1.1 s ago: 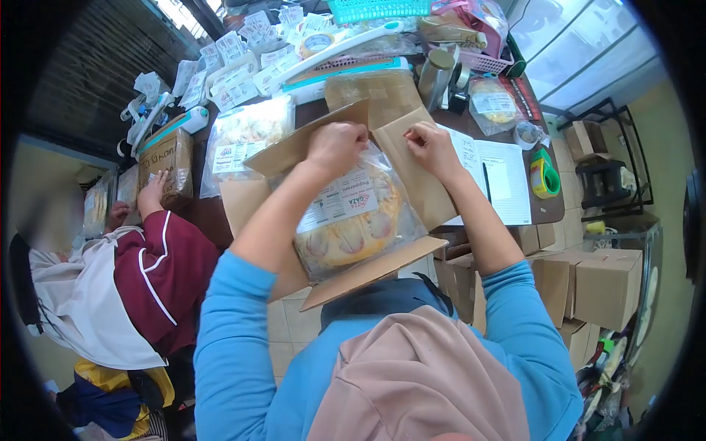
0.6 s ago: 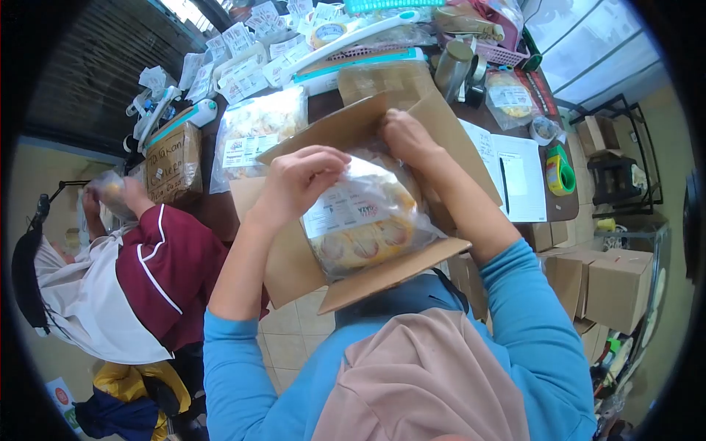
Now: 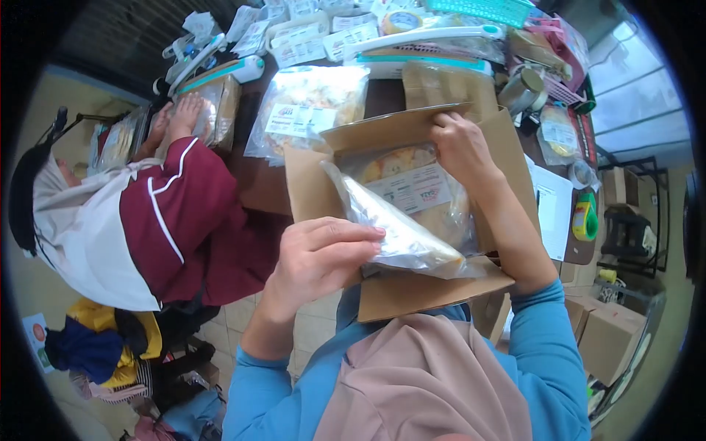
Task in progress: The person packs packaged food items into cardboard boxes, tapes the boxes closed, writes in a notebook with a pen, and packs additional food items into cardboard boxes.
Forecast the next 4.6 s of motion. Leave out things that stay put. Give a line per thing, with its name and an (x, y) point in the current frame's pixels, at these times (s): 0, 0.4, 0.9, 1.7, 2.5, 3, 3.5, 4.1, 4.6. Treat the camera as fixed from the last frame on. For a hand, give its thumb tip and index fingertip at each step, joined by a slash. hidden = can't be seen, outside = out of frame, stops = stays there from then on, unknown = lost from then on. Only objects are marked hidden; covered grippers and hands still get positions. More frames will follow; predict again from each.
open cardboard box: (408, 209) (410, 201) (413, 192) (375, 189) (367, 182) (381, 191) (405, 192) (408, 203) (380, 206)
plastic-wrapped pizza with label: (399, 229) (386, 211) (379, 198) (401, 191) (401, 191) (401, 191) (401, 191) hidden hidden
left hand: (367, 248)/(375, 244) (370, 252)/(376, 249) (366, 257)/(366, 258) (327, 200)/(325, 157) (319, 201)/(314, 165) (260, 181)/(263, 160) (425, 225)/(404, 169) (431, 223)/(423, 176) (424, 219)/(419, 179)
right hand: (430, 143)/(431, 143) (364, 170)/(356, 165) (363, 159)/(351, 156) (358, 11)/(359, 13) (368, 33)/(360, 32) (474, 156)/(467, 137) (455, 197)/(446, 152) (528, 146)/(507, 137) (441, 188)/(454, 160)

